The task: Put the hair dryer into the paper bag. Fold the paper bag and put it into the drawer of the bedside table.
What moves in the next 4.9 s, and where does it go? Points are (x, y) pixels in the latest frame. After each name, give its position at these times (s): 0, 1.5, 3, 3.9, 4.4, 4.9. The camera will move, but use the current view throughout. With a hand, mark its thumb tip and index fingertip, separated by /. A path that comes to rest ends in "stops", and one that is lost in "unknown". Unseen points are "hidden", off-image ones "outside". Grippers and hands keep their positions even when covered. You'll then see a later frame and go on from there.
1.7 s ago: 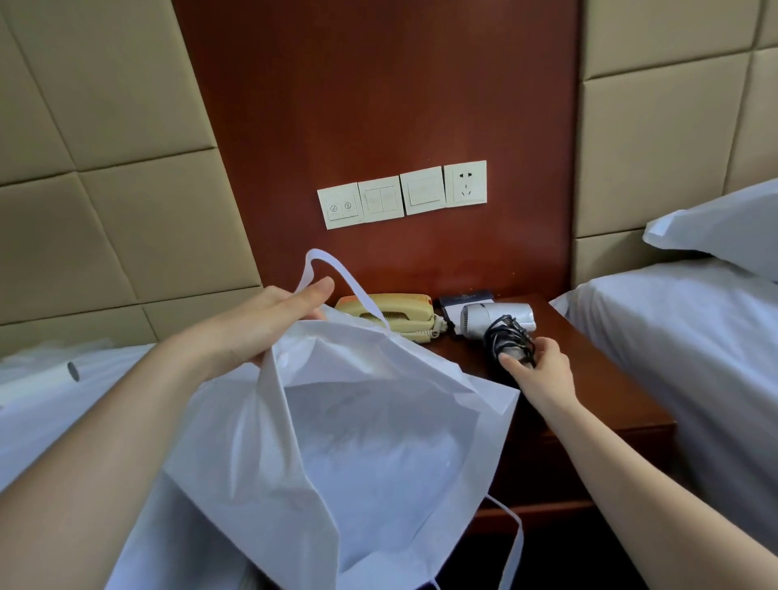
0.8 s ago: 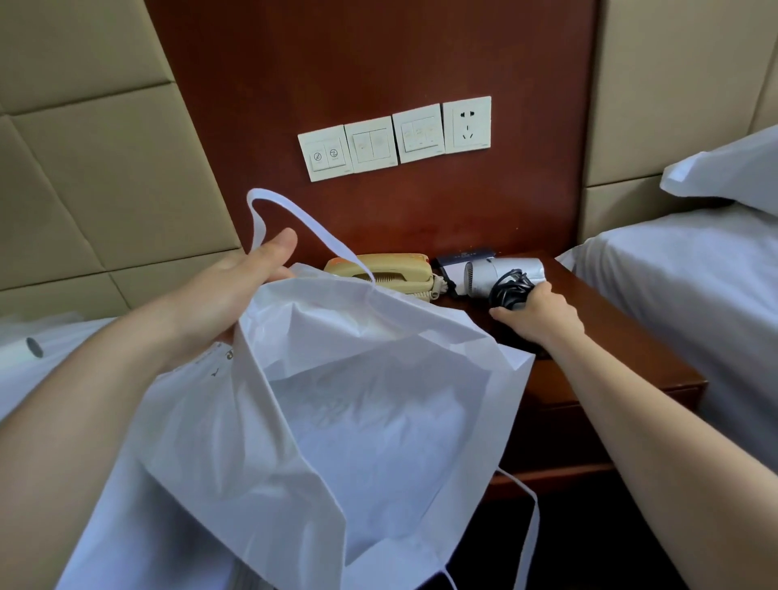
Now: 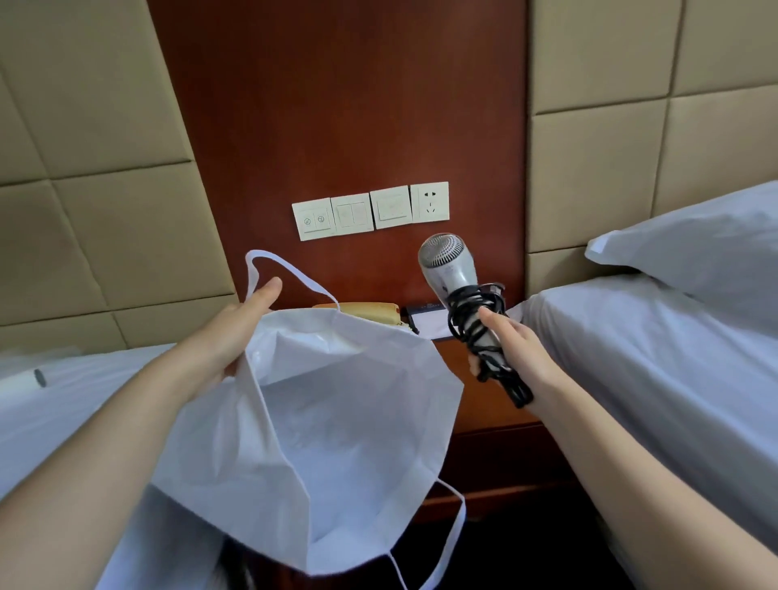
silver hair dryer with black cord: (469, 308) (424, 397) (354, 368) hidden hidden hidden
white paper bag with gold logo: (322, 432) (450, 442) (409, 447) (442, 537) (430, 475) (426, 483)
left hand: (287, 277)/(292, 315) (441, 237)/(465, 304) (341, 243)/(397, 297) (372, 546)/(371, 524) (369, 537)/(322, 542) (369, 583)/(371, 578)
right hand: (474, 312)/(466, 330) (408, 398)/(415, 412) (369, 392)/(368, 364) (522, 534)/(537, 564) (524, 453)/(539, 399) (556, 477)/(555, 481)

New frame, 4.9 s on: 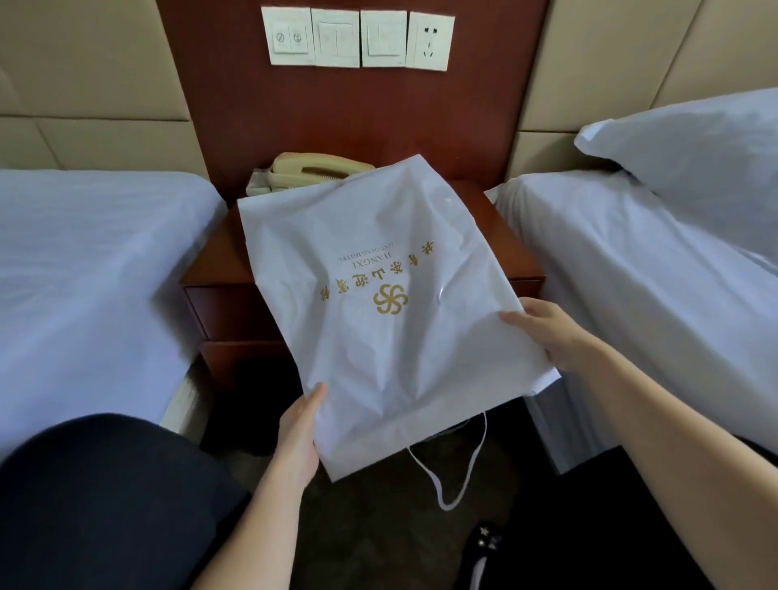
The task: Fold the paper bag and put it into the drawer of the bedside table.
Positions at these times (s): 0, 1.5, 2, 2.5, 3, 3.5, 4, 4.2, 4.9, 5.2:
white paper bag with gold logo: (387, 310) (361, 237) (345, 191) (347, 186) (357, 205) (347, 217) (338, 212) (351, 200) (365, 252) (366, 239)
left hand: (327, 383)/(328, 383) (156, 259)/(185, 246) (252, 183)/(233, 184) (295, 202)/(297, 186) (270, 198)/(284, 194) (222, 198)/(236, 194) (181, 171)/(230, 181) (250, 203)/(248, 190) (259, 245)/(225, 236) (248, 214)/(263, 206)
right hand: (499, 316)/(498, 319) (534, 218)/(508, 217) (448, 153)/(440, 151) (436, 154)/(430, 142) (474, 198)/(470, 206) (464, 208)/(463, 208) (457, 198)/(452, 233) (467, 199)/(473, 236) (463, 231)/(473, 224) (477, 200)/(478, 176)

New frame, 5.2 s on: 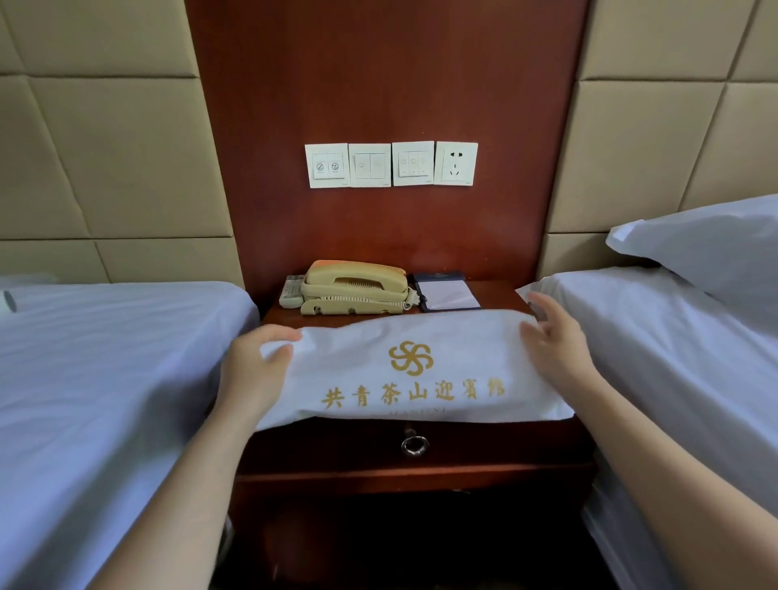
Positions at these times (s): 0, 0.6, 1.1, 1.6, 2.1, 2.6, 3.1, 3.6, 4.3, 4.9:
white paper bag with gold logo: (407, 367) (407, 379) (407, 378) (406, 343) (401, 346) stops
wooden drawer with ring pull: (413, 445) (413, 445) (413, 445) (413, 445) (413, 445) (413, 445) (410, 445) (426, 563) outside outside
left hand: (284, 345)/(300, 336) (357, 356)/(336, 335) (395, 376)/(385, 329) (392, 338)/(386, 302) (373, 375)/(371, 342) (338, 489)/(330, 438) (337, 505)/(324, 428) (341, 542)/(346, 508) outside (330, 342)/(317, 339)
right hand: (525, 321)/(522, 294) (482, 345)/(483, 338) (413, 361)/(419, 327) (415, 323)/(423, 299) (431, 365)/(433, 342) (427, 443)/(425, 443) (421, 451)/(412, 469) (487, 516)/(478, 522) outside (456, 328)/(473, 349)

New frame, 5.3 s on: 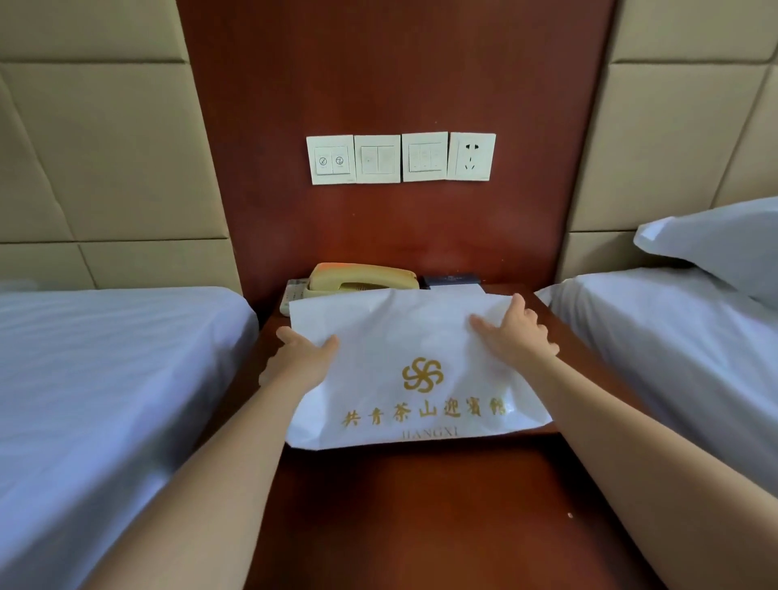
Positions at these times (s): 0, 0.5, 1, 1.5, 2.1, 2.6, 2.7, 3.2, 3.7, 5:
white paper bag with gold logo: (416, 365) (415, 389) outside outside (468, 574) outside outside outside (457, 565) (455, 518)
wooden drawer with ring pull: (425, 523) (425, 523) (425, 523) (425, 523) (425, 523) (425, 523) (425, 523) (425, 523) (425, 523) outside
left hand: (332, 334)/(289, 340) (308, 352)/(294, 381) (259, 514)/(263, 557) (289, 570)/outside (311, 497)/(299, 532) (388, 544)/(377, 479) (436, 528)/(427, 443) (459, 556)/(446, 475) (445, 486)/(402, 439) outside/(440, 496)
right hand: (472, 313)/(516, 298) (492, 334)/(517, 351) (584, 482)/(585, 508) (584, 542)/(591, 573) (569, 485)/(573, 502) (549, 478)/(549, 419) (514, 476)/(503, 411) (500, 529)/(467, 466) (505, 458)/(502, 475) (475, 494)/(481, 472)

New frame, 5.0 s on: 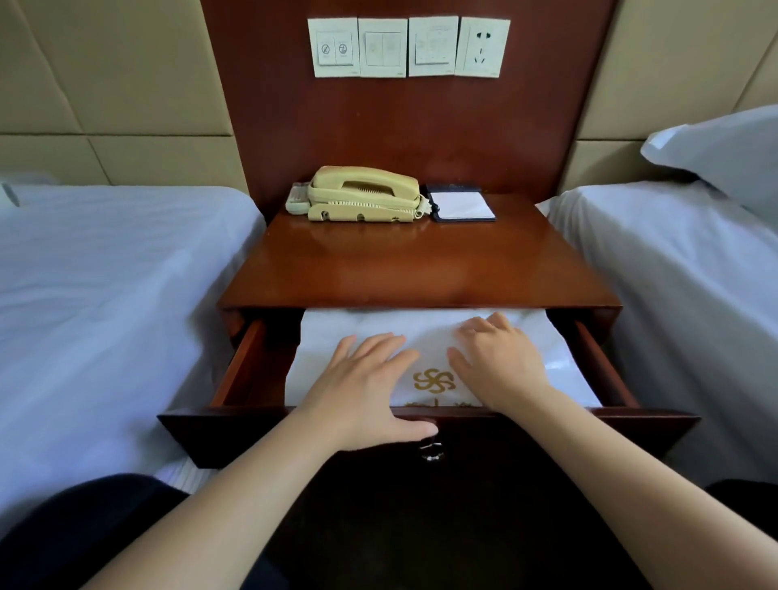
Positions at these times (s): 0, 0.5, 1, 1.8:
white paper bag with gold logo: (432, 362) (427, 341) (425, 328) hidden
wooden drawer with ring pull: (430, 435) (427, 400) (424, 369) (421, 338)
left hand: (439, 428)/(421, 345) (433, 376)/(412, 322) (433, 337)/(395, 306) (427, 302)/(418, 274)
right hand: (449, 345)/(458, 334) (446, 318)/(450, 321) (441, 344)/(439, 287) (433, 305)/(444, 281)

